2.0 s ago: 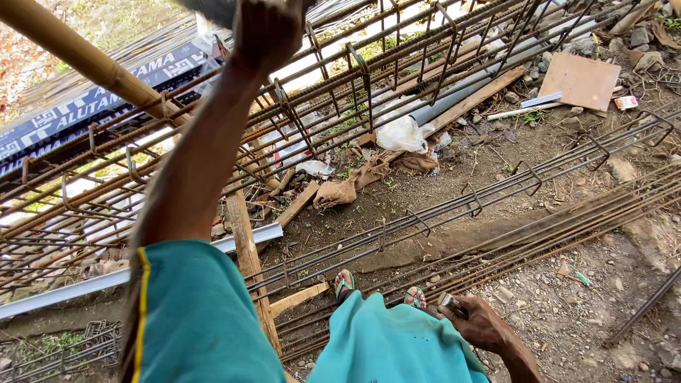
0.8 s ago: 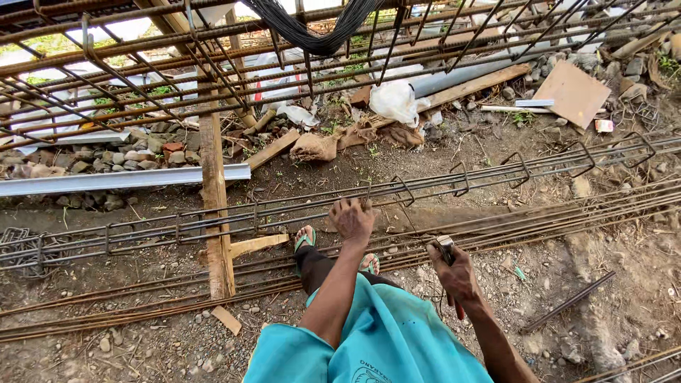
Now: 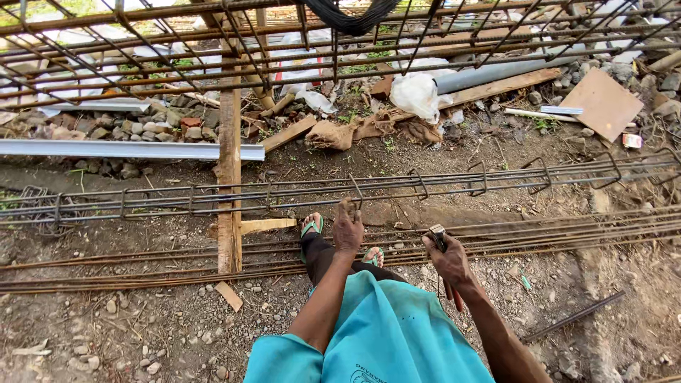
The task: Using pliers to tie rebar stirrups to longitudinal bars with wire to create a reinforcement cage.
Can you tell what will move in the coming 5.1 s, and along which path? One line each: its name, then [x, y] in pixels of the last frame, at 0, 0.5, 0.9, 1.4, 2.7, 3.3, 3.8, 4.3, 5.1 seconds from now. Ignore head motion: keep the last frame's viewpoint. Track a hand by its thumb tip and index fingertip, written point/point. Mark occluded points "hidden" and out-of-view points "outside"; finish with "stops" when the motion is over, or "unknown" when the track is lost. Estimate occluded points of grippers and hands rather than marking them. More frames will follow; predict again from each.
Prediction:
red-handled pliers: [443, 251] [408, 217] [414, 219] [424, 230] [389, 233] [367, 227] [358, 228] stops
long narrow rebar cage: [356, 191] [356, 191] [356, 191] [356, 191] [342, 186] [344, 191] [343, 189] [344, 189] [342, 182]
thin piece of tie wire: [437, 285] [403, 247] hidden hidden [396, 266] [351, 221] [342, 215] [341, 217] [345, 209]
left hand: [358, 212]/[349, 197] [357, 195]/[355, 202] [344, 202]/[333, 189] [337, 204]/[304, 177] [343, 209]/[343, 206] [344, 201]/[341, 203] [338, 198]/[335, 200] [339, 203]/[334, 203] [345, 204]/[342, 201]
right hand: [425, 240]/[423, 242] [389, 203]/[391, 207] [394, 208]/[395, 208] [406, 221]/[407, 223] [380, 231]/[381, 229] [357, 222]/[357, 224] [343, 213]/[347, 223] [343, 219]/[345, 228] [341, 219]/[341, 225]

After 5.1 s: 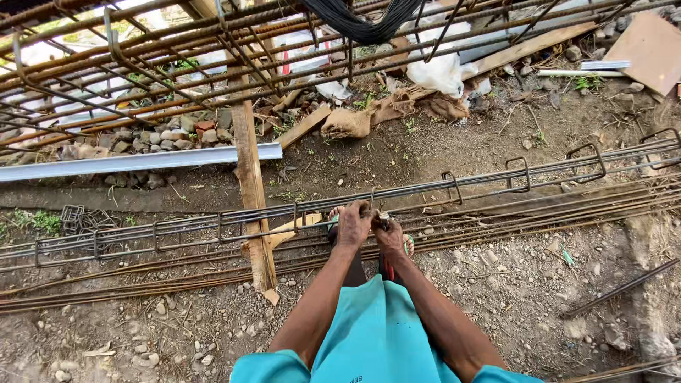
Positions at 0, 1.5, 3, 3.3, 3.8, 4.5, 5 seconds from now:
red-handled pliers: [385, 232] [386, 219] [382, 255] [397, 240] [402, 266] [384, 268] [383, 265]
left hand: [374, 210]/[370, 208] [371, 208]/[367, 215] [376, 208]/[361, 216] [377, 213]/[361, 222] [379, 212]/[371, 219] [367, 231]/[371, 235] [370, 233]/[372, 238]
right hand: [370, 223]/[371, 228] [374, 218]/[376, 225] [365, 241]/[368, 245] [386, 220]/[389, 221] [385, 235]/[387, 239] [379, 263]/[373, 252] [371, 259]/[372, 253]

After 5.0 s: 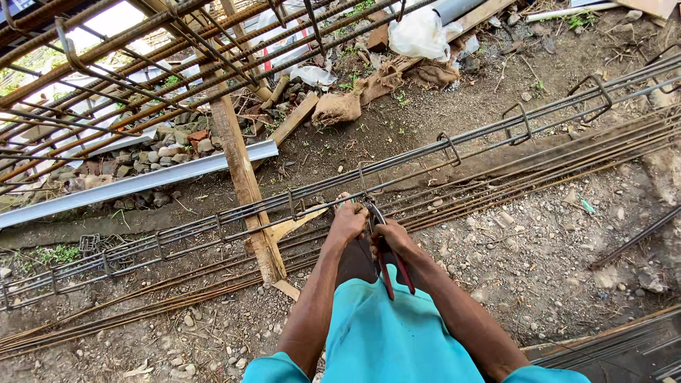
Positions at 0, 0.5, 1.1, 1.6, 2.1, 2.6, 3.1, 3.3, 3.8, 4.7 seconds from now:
red-handled pliers: [384, 240] [392, 240] [389, 236] [392, 236] [387, 234] [412, 225] [431, 222] [478, 217] [411, 212] [467, 185]
thin piece of tie wire: [365, 200] [370, 203] hidden hidden hidden hidden hidden hidden [387, 196] hidden
left hand: [367, 212]/[371, 216] [388, 201]/[389, 207] [380, 206]/[392, 206] [394, 208]/[397, 222] [398, 212]/[394, 221] [393, 201]/[414, 203] [393, 209]/[398, 208] [365, 214]/[370, 213] [387, 197]/[391, 191] [356, 173]/[353, 175]
right hand: [371, 236]/[372, 231] [380, 260]/[391, 229] [384, 264]/[387, 261] [391, 266]/[394, 270] [379, 262]/[383, 267] [415, 257]/[417, 245] [426, 258]/[418, 225] [455, 246]/[463, 226] [412, 223]/[406, 217] [460, 197]/[459, 186]

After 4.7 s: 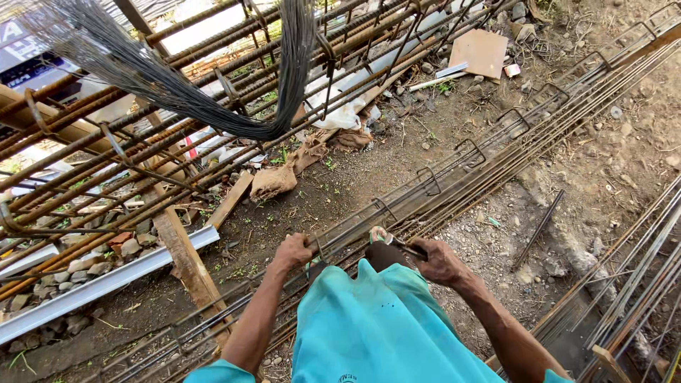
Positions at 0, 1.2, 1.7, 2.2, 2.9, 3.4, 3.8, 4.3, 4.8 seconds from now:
red-handled pliers: [413, 250] [347, 239] [385, 240] [451, 228] [543, 240] [573, 221] [596, 163] [606, 152] [630, 155]
long narrow rebar cage: [319, 247] [319, 257] [318, 253] [324, 248] [419, 191] [446, 164] [449, 167] [443, 168] [456, 159]
thin piece of tie wire: hidden hidden hidden [497, 319] hidden hidden hidden [633, 220] hidden
left hand: [314, 253]/[310, 254] [311, 236]/[306, 246] [312, 239]/[309, 248] [321, 246]/[311, 254] [463, 153]/[456, 149] [481, 142]/[469, 146] [469, 151]/[459, 152] [464, 154]/[453, 155] [452, 146]/[437, 142]
right hand: [411, 262]/[407, 252] [348, 248]/[346, 243] [383, 248]/[382, 247] [446, 235]/[443, 235] [534, 238]/[530, 239] [568, 217]/[560, 219] [591, 165]/[584, 165] [601, 151]/[595, 153] [626, 152]/[625, 153]

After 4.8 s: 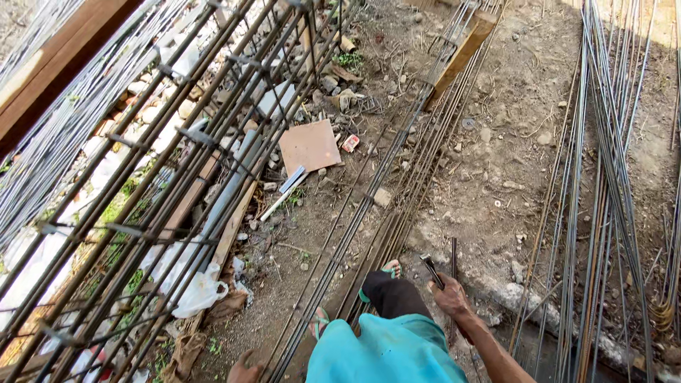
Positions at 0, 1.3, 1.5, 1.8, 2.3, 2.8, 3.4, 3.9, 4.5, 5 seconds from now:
red-handled pliers: [437, 279] [509, 167] [514, 156] [522, 137] [527, 94] [527, 72] [488, 37] [468, 108] [450, 216] [398, 329]
long narrow rebar cage: [279, 362] [417, 113] [418, 105] [426, 94] [433, 68] [432, 71] outside stops
thin piece of tie wire: hidden hidden hidden hidden hidden hidden hidden hidden [453, 242] [405, 360]
left hand: [262, 360]/[254, 349] [445, 39]/[441, 41] [448, 34]/[444, 40] [445, 38]/[440, 45] [453, 27]/[436, 35] [442, 28]/[429, 39] [465, 47]/[466, 56] [441, 132]/[451, 131] [444, 251]/[444, 242] [398, 367]/[407, 346]
right hand: [430, 283]/[436, 272] [504, 168]/[502, 173] [509, 157]/[505, 162] [517, 139]/[514, 143] [524, 96]/[521, 99] [525, 74]/[521, 80] [489, 41]/[486, 48] [472, 107]/[473, 106] [462, 222]/[462, 218] [404, 338]/[407, 322]

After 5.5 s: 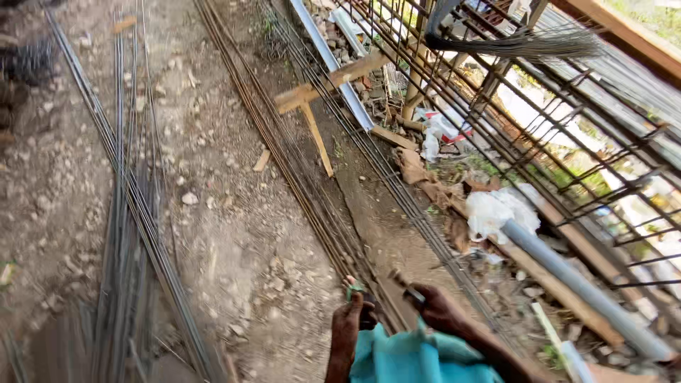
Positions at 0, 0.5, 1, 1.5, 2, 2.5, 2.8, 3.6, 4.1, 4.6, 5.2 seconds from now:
red-handled pliers: [413, 293] [391, 191] [391, 140] [393, 141] [377, 136] [374, 135] [373, 138] [405, 159] [433, 176] [437, 204] [465, 222]
long narrow rebar cage: [378, 165] [378, 165] [378, 165] [369, 180] [363, 209] [357, 186] [355, 190] [359, 173] [360, 168] [356, 167] [350, 163]
left hand: [359, 294]/[373, 308] [312, 190]/[315, 200] [323, 114]/[324, 123] [376, 112]/[375, 118] [389, 147]/[382, 156] [381, 125]/[372, 125] [384, 135]/[375, 136] [387, 113]/[375, 113] stops
right hand: [404, 298]/[406, 304] [384, 197]/[382, 199] [383, 145]/[381, 146] [385, 137]/[387, 143] [371, 131]/[371, 137] [368, 133]/[367, 136] [367, 136]/[367, 138] [397, 160]/[401, 160] [428, 176]/[437, 180] [429, 202]/[430, 205] [454, 218]/[463, 227]

